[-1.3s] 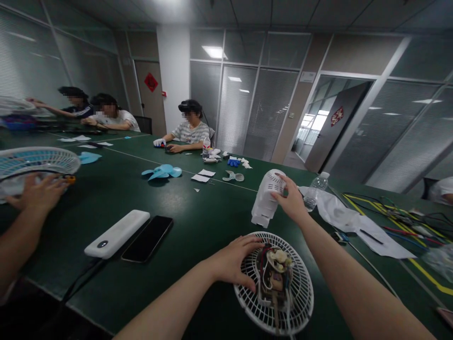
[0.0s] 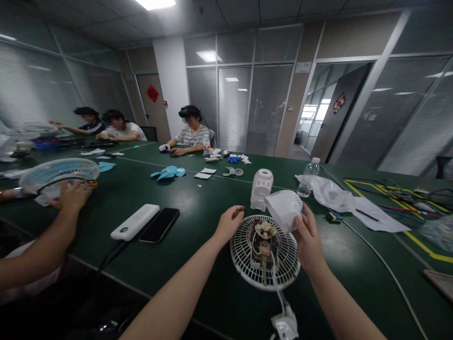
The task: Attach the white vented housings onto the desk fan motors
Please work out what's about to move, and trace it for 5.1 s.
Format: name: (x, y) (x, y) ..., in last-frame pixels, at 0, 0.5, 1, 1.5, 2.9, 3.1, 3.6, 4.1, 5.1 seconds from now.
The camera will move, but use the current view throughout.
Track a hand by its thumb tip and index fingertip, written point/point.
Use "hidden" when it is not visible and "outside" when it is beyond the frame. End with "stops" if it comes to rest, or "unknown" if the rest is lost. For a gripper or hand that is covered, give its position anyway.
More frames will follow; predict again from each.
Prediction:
white fan grille with motor: (265, 251) (265, 251) (265, 251) (265, 251) (265, 251) (265, 251) (265, 251) (266, 262) (266, 261)
white vented motor housing: (285, 209) (280, 226) (265, 236) (265, 235) (270, 236) (268, 236) stops
left hand: (242, 212)/(245, 208) (245, 228)/(247, 210) (260, 263)/(254, 211) (258, 266)/(257, 218) (263, 273)/(261, 217) stops
right hand: (297, 216)/(302, 203) (283, 242)/(304, 218) (272, 252)/(283, 220) (269, 255)/(281, 219) (277, 253)/(284, 217) (276, 256)/(282, 218) (275, 267)/(282, 220) (273, 272)/(283, 220) (274, 266)/(281, 221)

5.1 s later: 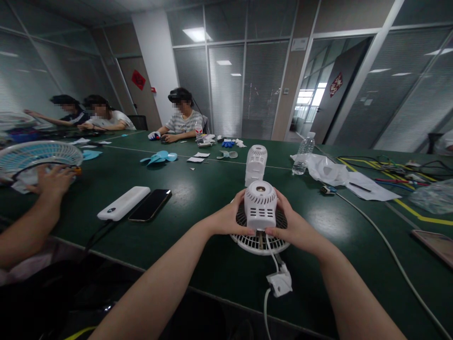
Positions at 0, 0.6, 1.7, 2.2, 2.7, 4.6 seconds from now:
white fan grille with motor: (260, 232) (262, 223) (263, 223) (264, 222) (263, 223) (255, 224)
left hand: (253, 235)/(252, 188) (254, 222)/(250, 189) (252, 219)/(250, 190) (252, 221)/(248, 191) (253, 221)/(249, 192) (246, 231)/(246, 193)
right hand: (267, 229)/(274, 187) (267, 216)/(279, 185) (271, 219)/(277, 187) (272, 223)/(276, 188) (271, 218)/(276, 189) (263, 220)/(272, 189)

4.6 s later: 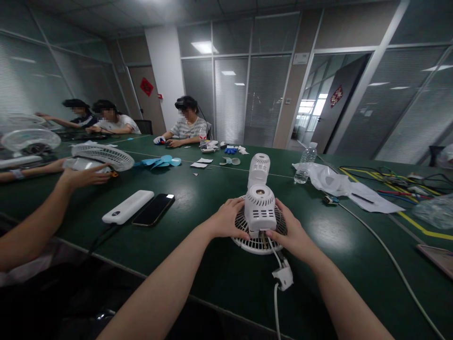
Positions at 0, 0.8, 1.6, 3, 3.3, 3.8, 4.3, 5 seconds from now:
left hand: (250, 239)/(250, 201) (249, 222)/(247, 195) (252, 225)/(252, 199) (254, 225)/(254, 200) (250, 221)/(254, 201) (250, 222)/(254, 200) (247, 226)/(246, 194) (240, 210)/(240, 201)
right hand: (267, 228)/(276, 198) (273, 227)/(275, 202) (272, 228)/(276, 207) (268, 224)/(275, 203) (270, 224)/(274, 203) (270, 227)/(275, 201) (269, 229)/(278, 200) (282, 227)/(276, 215)

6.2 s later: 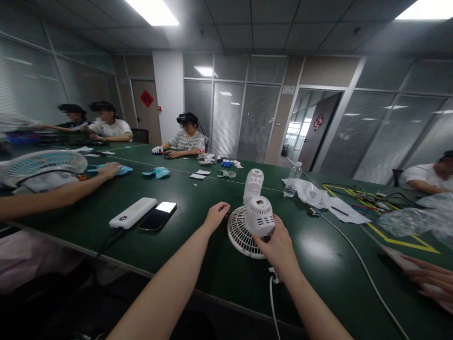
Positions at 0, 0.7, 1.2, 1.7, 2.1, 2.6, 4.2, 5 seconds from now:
white fan grille with motor: (251, 232) (252, 232) (309, 253) (349, 270) (351, 268) (351, 268) hidden (253, 229)
white vented motor housing: (260, 216) (262, 218) (324, 240) (372, 258) (365, 217) (308, 207) (306, 212) (306, 212)
left hand: (229, 206)/(231, 208) (223, 204)/(225, 204) (224, 204)/(226, 205) (226, 205)/(228, 206) (227, 206)/(228, 206) (226, 204)/(228, 204) (229, 206)/(231, 206) (238, 214)/(237, 207)
right hand: (258, 234)/(273, 213) (260, 235)/(272, 224) (318, 257)/(335, 251) (369, 271)/(400, 253) (364, 234)/(393, 218) (305, 210)/(316, 206) unknown

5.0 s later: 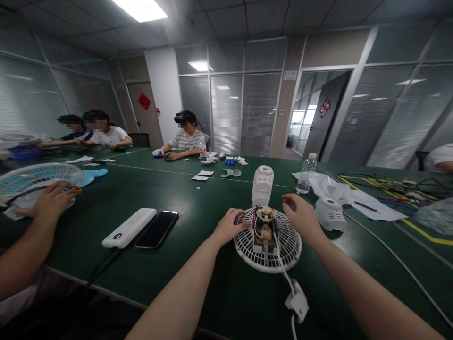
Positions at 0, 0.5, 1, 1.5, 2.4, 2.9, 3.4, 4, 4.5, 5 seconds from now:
white vented motor housing: (263, 179) (263, 179) (264, 178) (261, 179) (261, 179) (275, 172) (279, 201) (266, 212) (267, 217) (269, 219)
left hand: (248, 223)/(246, 214) (248, 221)/(246, 213) (248, 221)/(246, 213) (248, 221)/(245, 213) (248, 221)/(245, 212) (248, 221)/(245, 213) (249, 217)/(245, 206) (265, 237)/(253, 199) (264, 240)/(254, 202) (263, 244)/(257, 206)
right hand: (284, 204)/(282, 198) (261, 182)/(267, 168) (264, 182)/(268, 168) (260, 184)/(269, 169) (258, 188)/(270, 180) (269, 181)/(283, 177) (277, 221)/(292, 206) (275, 232)/(281, 212) (278, 233)/(284, 209) (279, 239)/(281, 209)

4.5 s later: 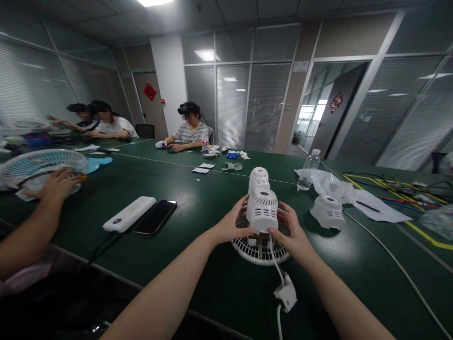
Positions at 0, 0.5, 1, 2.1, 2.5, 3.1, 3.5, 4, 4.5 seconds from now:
left hand: (255, 232)/(250, 195) (254, 236)/(252, 199) (253, 239)/(253, 200) (253, 243)/(252, 198) (253, 244)/(252, 199) (254, 241)/(253, 199) stops
right hand: (270, 226)/(279, 203) (271, 232)/(276, 203) (271, 236)/(276, 203) stops

